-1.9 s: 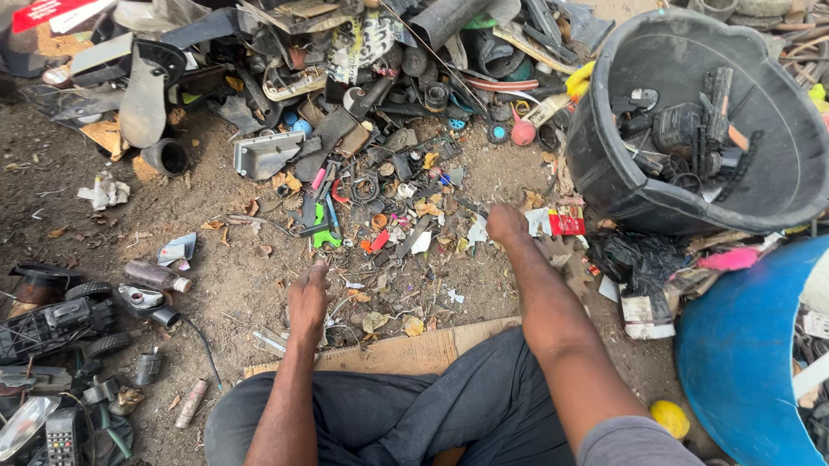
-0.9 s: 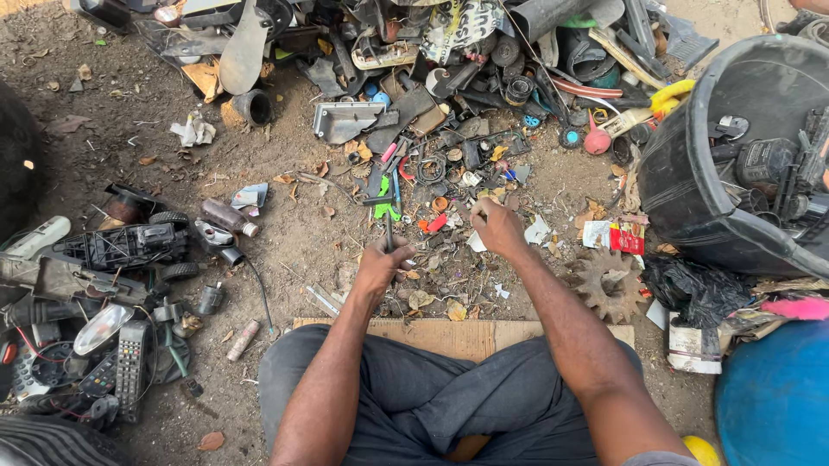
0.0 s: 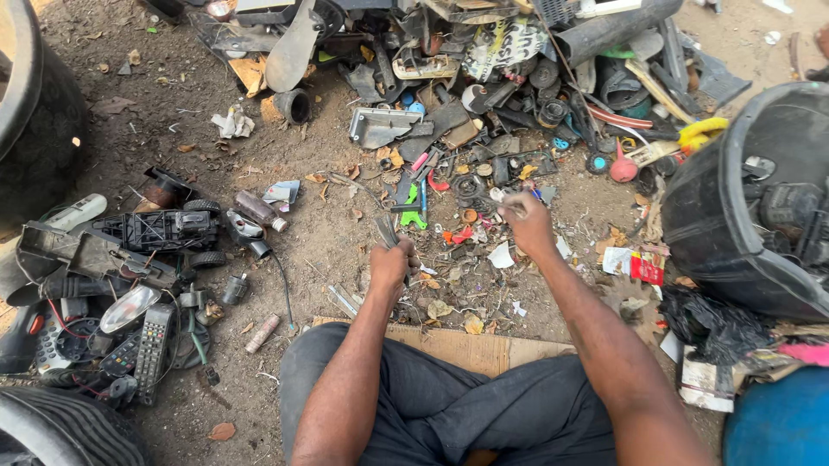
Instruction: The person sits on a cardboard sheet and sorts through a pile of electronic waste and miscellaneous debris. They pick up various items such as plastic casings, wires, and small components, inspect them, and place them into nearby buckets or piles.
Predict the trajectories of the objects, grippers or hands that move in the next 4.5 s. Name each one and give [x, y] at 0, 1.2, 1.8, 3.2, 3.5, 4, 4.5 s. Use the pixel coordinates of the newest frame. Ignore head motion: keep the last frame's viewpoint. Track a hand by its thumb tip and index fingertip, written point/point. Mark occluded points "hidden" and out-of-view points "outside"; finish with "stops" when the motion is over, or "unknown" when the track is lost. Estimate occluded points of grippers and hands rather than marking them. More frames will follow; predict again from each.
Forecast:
bright green plastic piece: [412, 211] [412, 211] [412, 211] [412, 211] [418, 205] [373, 243] [376, 234]
blue pen-like tube: [424, 198] [424, 198] [424, 198] [403, 228] [364, 230] [348, 228] [349, 222]
long dark grey plastic strip: [387, 234] [364, 225] [371, 238] [372, 231] [368, 227] hidden hidden
left hand: [407, 245]/[407, 242] [385, 221]/[387, 220] [394, 235]/[391, 234] [398, 233]/[389, 232] [387, 234]/[379, 228] [383, 234]/[367, 224] [384, 221]/[371, 219]
right hand: [501, 211]/[504, 205] [408, 239]/[408, 237] [546, 207]/[544, 204] [423, 226]/[422, 224] [422, 223]/[428, 219] [420, 265]/[422, 249] [619, 192]/[619, 190]

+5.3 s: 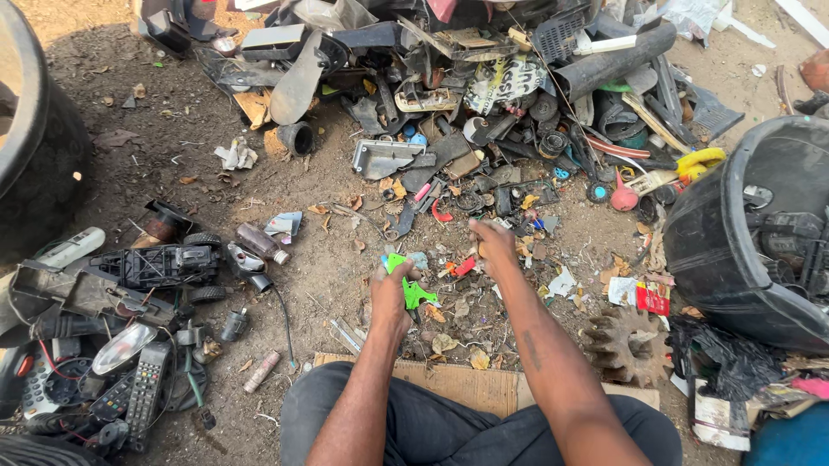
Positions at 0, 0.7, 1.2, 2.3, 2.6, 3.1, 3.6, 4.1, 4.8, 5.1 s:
bright green plastic piece: [408, 283] [412, 274] [452, 293] outside outside outside hidden hidden hidden hidden
blue pen-like tube: [385, 260] [388, 251] [447, 289] outside outside outside hidden hidden hidden hidden
left hand: [409, 260]/[407, 259] [413, 259]/[410, 252] [470, 298]/[457, 299] [398, 278]/[389, 271] [417, 257]/[400, 242] [441, 288]/[430, 270] [420, 266]/[426, 268] [441, 304]/[427, 286] [405, 283]/[389, 268] [409, 273]/[399, 263]
right hand: [473, 222]/[473, 217] [451, 218]/[456, 210] [462, 303]/[447, 309] [666, 344]/[658, 329] [522, 307]/[525, 292] [499, 317]/[500, 294] [497, 312]/[498, 291] [494, 321]/[493, 298] [395, 335]/[398, 310] [470, 265]/[459, 261]

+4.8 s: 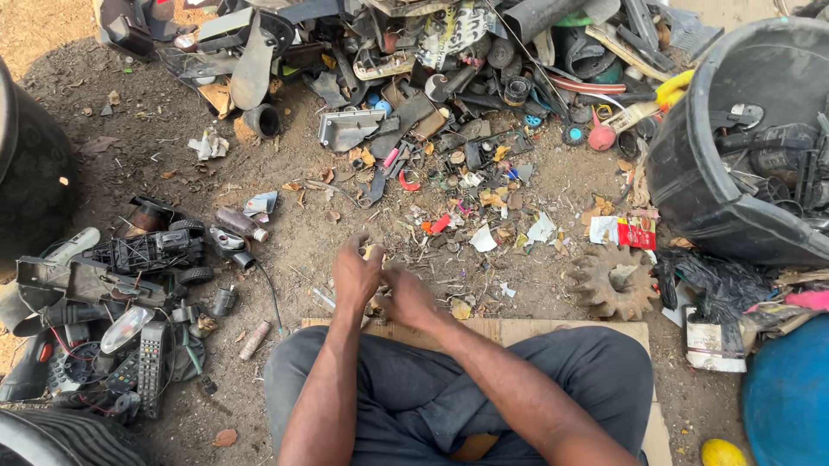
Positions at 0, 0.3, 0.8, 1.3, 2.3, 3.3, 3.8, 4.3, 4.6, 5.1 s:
small red rectangular plastic piece: [440, 224] [437, 228] [377, 262] stops
pink marker-like piece: [391, 157] [391, 157] [391, 157] [391, 157] [391, 157] [327, 236] [307, 227] [321, 218] [318, 218] [328, 214]
flat dark blue-grey plastic shard: [377, 186] [377, 186] [377, 186] [377, 186] [320, 235] [317, 241] [298, 238] [305, 233] stops
small orange cap: [426, 227] [426, 227] [397, 237] [369, 248] hidden hidden hidden hidden hidden hidden
thin grey stick: hidden hidden hidden hidden [332, 188] [332, 188] [332, 188] [324, 187] [337, 174] [291, 213]
left hand: [379, 245]/[365, 234] [386, 237]/[378, 230] [375, 225]/[378, 229] [355, 221]/[362, 226] [330, 223]/[322, 219] [329, 220]/[322, 218] [304, 213]/[298, 211] [299, 210]/[302, 207] [289, 207]/[296, 209] [306, 201]/[299, 203]
right hand: [381, 297]/[382, 274] [451, 224]/[440, 222] [410, 225]/[416, 217] [404, 190]/[407, 184] [357, 197]/[347, 191] [352, 172]/[355, 161] [361, 190]/[370, 183] [331, 188]/[339, 188] [341, 200]/[350, 205] [338, 175]/[347, 175]

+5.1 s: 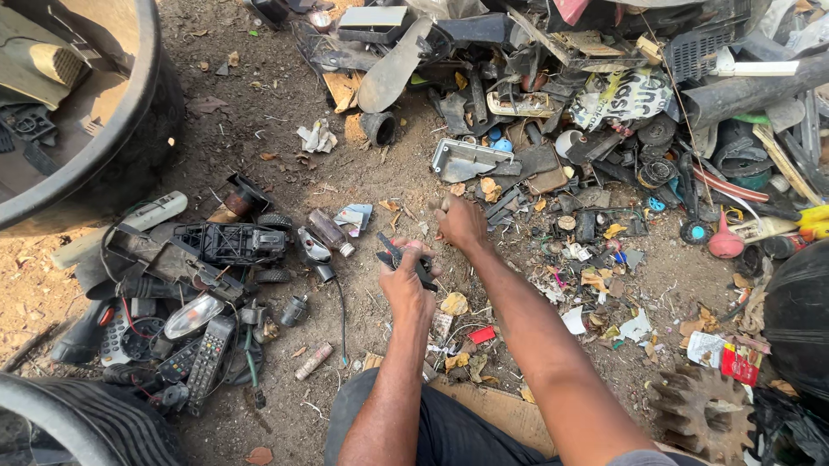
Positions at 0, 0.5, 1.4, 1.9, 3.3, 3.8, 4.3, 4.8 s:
pink marker-like piece: [411, 246] [422, 246] [433, 251] [439, 250] [460, 259] [460, 266] [467, 262] [519, 330]
flat dark blue-grey plastic shard: [386, 259] [397, 256] [404, 253] [408, 254] [427, 254] [430, 258] hidden hidden
thin grey stick: [387, 245] [409, 238] [423, 249] [428, 237] hidden hidden hidden hidden
small white plastic piece: hidden hidden [515, 220] [504, 233] [448, 273] [453, 278] hidden hidden
small round metal ring: hidden hidden hidden hidden hidden [507, 280] [579, 320] hidden
left hand: [416, 245]/[402, 240] [421, 242]/[418, 239] [414, 239]/[425, 246] [435, 246]/[437, 243] [447, 252]/[447, 244] [453, 255]/[454, 253] [468, 256]/[462, 255] [513, 319]/[511, 318]
right hand: [436, 210]/[444, 211] [497, 209]/[490, 200] [477, 243]/[478, 247] [498, 250]/[516, 244] [498, 263]/[498, 258] [499, 284]/[502, 283] [591, 314]/[588, 310] [616, 375]/[607, 364]

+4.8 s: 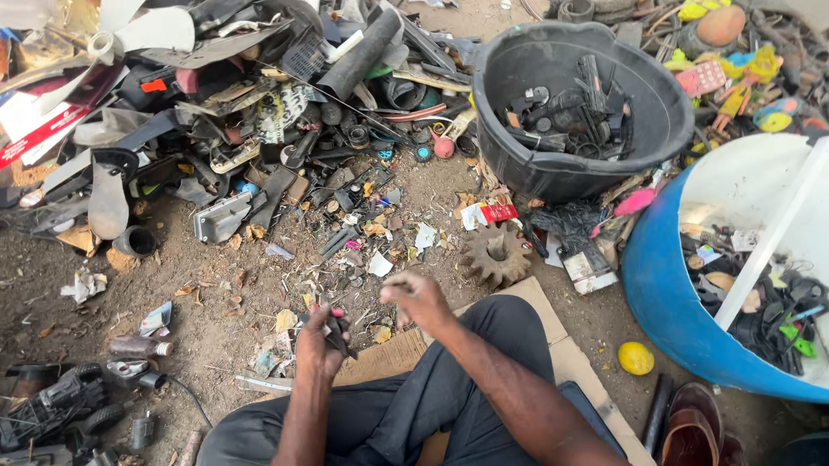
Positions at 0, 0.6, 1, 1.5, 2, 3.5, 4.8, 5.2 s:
small red rectangular plastic piece: [317, 336] [317, 336] [317, 336] [317, 336] [317, 336] [293, 318] [271, 324] [275, 322]
pink marker-like piece: [337, 312] [426, 222] hidden hidden hidden hidden hidden hidden
small round metal ring: hidden hidden hidden [402, 268] [503, 288] hidden hidden hidden
left hand: [322, 308]/[324, 308] [415, 214]/[425, 221] [493, 236]/[485, 229] [219, 349]/[226, 342] [267, 329]/[270, 326] [304, 326]/[298, 310] [261, 314]/[265, 308] [279, 322]/[283, 320]
right hand: [388, 290]/[385, 288] [427, 254]/[426, 250] [408, 263]/[411, 253] [415, 257]/[395, 262] [505, 273]/[498, 261] [774, 345]/[768, 321] [373, 301]/[370, 293] [319, 310]/[324, 292]

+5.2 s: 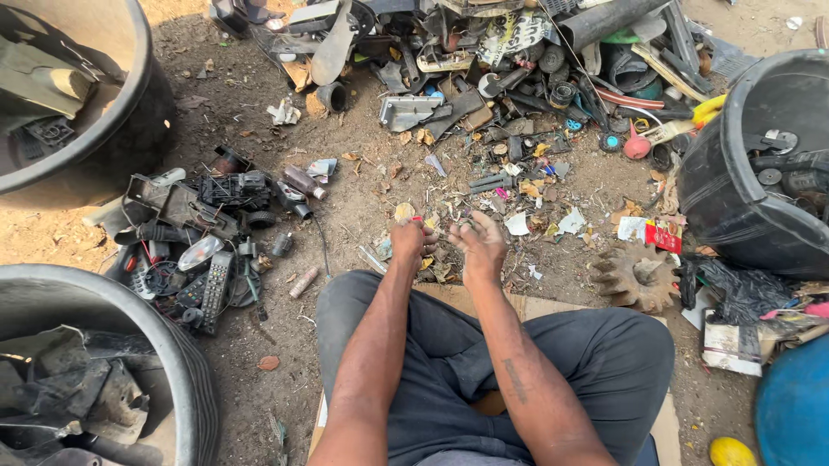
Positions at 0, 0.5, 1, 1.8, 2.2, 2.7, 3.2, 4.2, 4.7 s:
small red rectangular plastic piece: [417, 220] [419, 216] [421, 212] [406, 209] [409, 210] [425, 222] [426, 216] [480, 249] [565, 279]
left hand: [419, 222]/[422, 222] [418, 219]/[419, 216] [432, 210]/[432, 212] [418, 208]/[419, 209] [420, 207]/[421, 209] [427, 207]/[433, 213] [421, 199]/[434, 209] [482, 257]/[479, 236] [438, 225]/[438, 226]
right hand: [465, 231]/[474, 217] [445, 235]/[447, 220] [529, 244]/[538, 235] [424, 265]/[430, 243] [464, 230]/[462, 240] [498, 229]/[513, 209] [469, 236]/[478, 232] [496, 244]/[477, 248] [578, 260]/[559, 265]

